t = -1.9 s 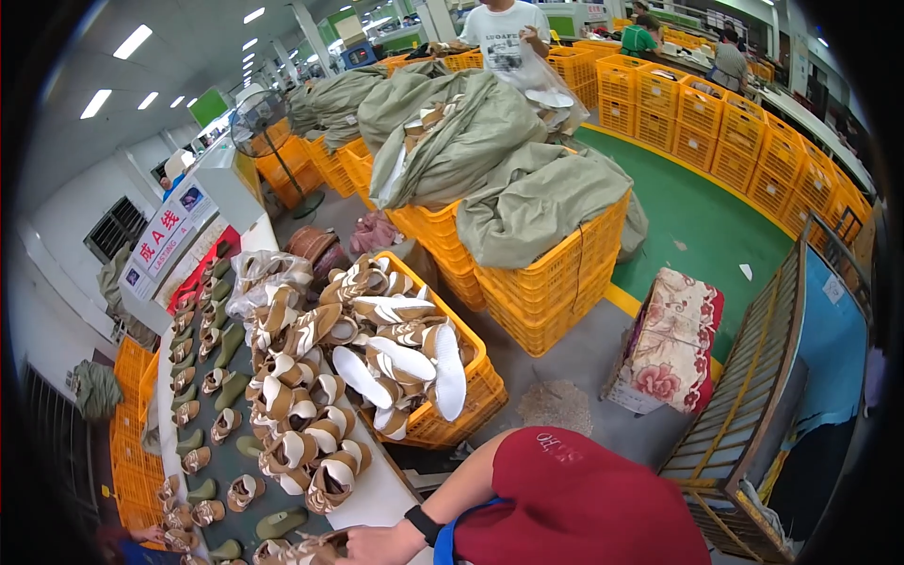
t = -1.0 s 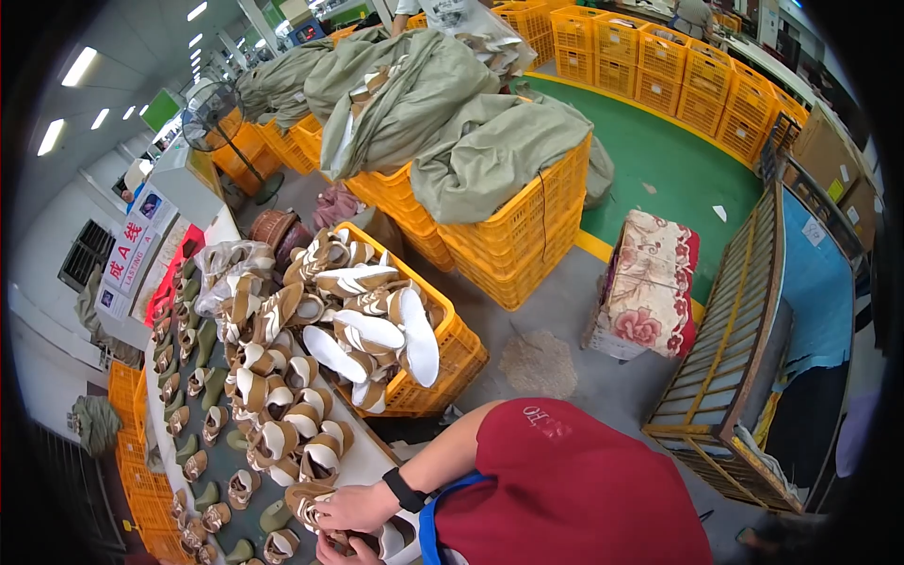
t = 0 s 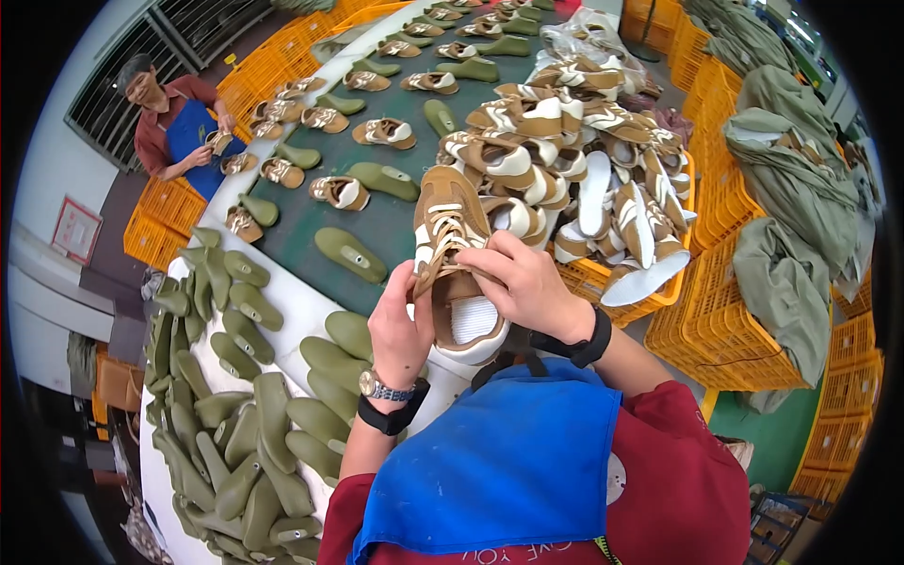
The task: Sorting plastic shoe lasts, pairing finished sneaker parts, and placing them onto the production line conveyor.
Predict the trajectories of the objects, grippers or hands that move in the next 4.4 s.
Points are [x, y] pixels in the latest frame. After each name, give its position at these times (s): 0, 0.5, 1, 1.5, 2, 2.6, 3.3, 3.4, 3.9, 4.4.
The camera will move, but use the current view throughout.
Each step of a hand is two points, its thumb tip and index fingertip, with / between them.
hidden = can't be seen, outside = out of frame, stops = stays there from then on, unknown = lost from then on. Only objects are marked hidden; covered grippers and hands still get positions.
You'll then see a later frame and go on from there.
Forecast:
brown and white sneaker upper: [455, 261] [403, 288] [388, 314] [402, 317] [307, 251] [301, 255] [311, 247] stops
left hand: [422, 291]/[404, 262] [420, 312]/[394, 276] [373, 335]/[380, 336] [400, 334]/[389, 306] [321, 343]/[286, 324] [356, 429]/[335, 421] [355, 472]/[323, 471] [350, 473]/[318, 471] [285, 446]/[271, 444] [309, 433]/[291, 414]
right hand: [482, 274]/[466, 260] [417, 291]/[408, 259] [403, 337]/[387, 320] [394, 313]/[380, 298] [310, 267]/[307, 247] [319, 262]/[305, 255] [380, 356]/[365, 347] [381, 357]/[365, 348] [451, 369]/[429, 349] [503, 336]/[496, 325]

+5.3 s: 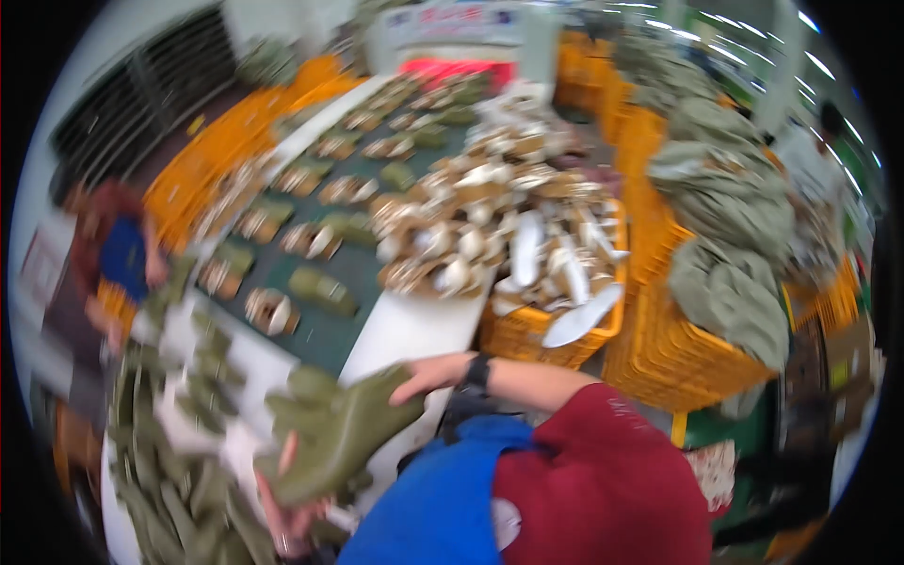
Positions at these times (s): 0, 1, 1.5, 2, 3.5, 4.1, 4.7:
green plastic shoe last: [346, 435] [352, 363] [351, 364] [361, 367] [361, 367] [361, 367] hidden
left hand: [255, 473]/[293, 442] [337, 460]/[307, 454] [336, 459]/[311, 454] [342, 464]/[313, 454] [352, 457]/[326, 451] stops
right hand: [397, 398]/[373, 394] [376, 389]/[364, 364] [377, 390]/[365, 364] [598, 225]/[606, 229] [382, 397]/[370, 375] [270, 362]/[259, 348] [256, 384]/[257, 363]

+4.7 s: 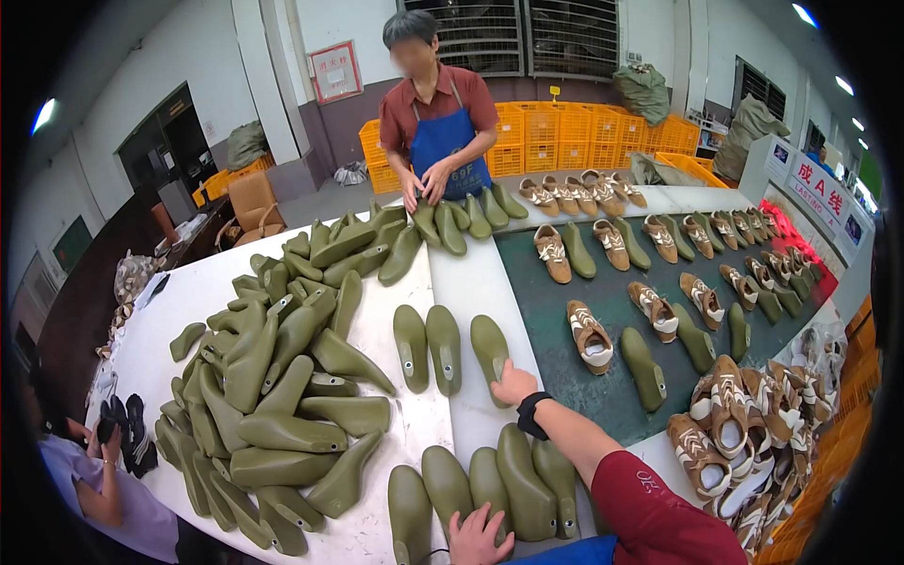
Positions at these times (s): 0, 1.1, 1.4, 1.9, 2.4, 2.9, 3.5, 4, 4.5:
green plastic shoe last: hidden [592, 473] [602, 459] [578, 356] [559, 393] [570, 388] stops
right hand: [493, 384]/[510, 367] [590, 518]/[606, 481] [610, 482]/[627, 451] [594, 400]/[598, 367] [570, 426]/[570, 391] [530, 503]/[525, 478] [721, 505]/[721, 496] [819, 404]/[818, 393] [530, 508]/[531, 483]

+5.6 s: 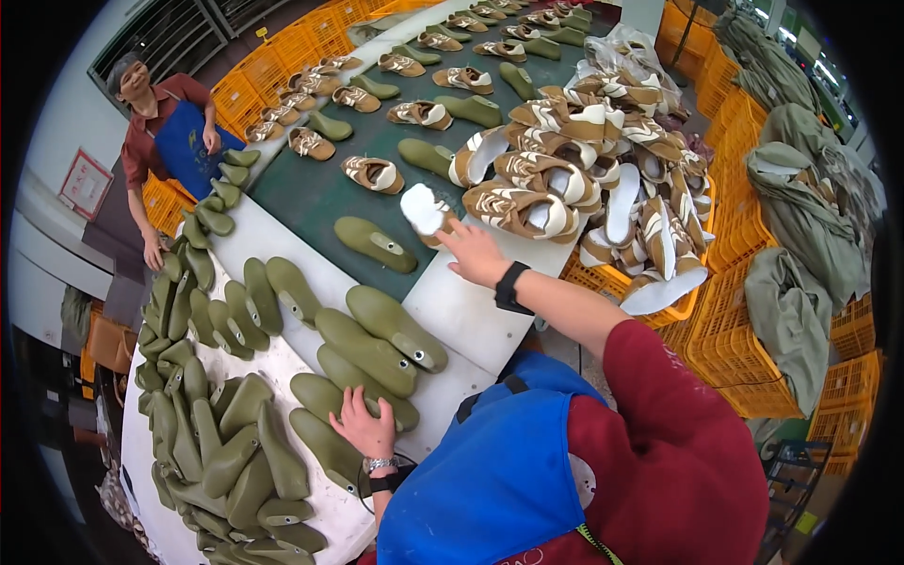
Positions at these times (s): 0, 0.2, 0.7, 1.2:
brown and white sneaker upper: [429, 216] [423, 217] [378, 251] [397, 293]
left hand: [378, 402]/[359, 390] [379, 406]/[359, 393] [390, 285]/[362, 280] [421, 299]/[384, 293]
right hand: [452, 269]/[441, 237] [422, 260]/[423, 225] [433, 321]/[413, 307] [456, 183]/[458, 178]

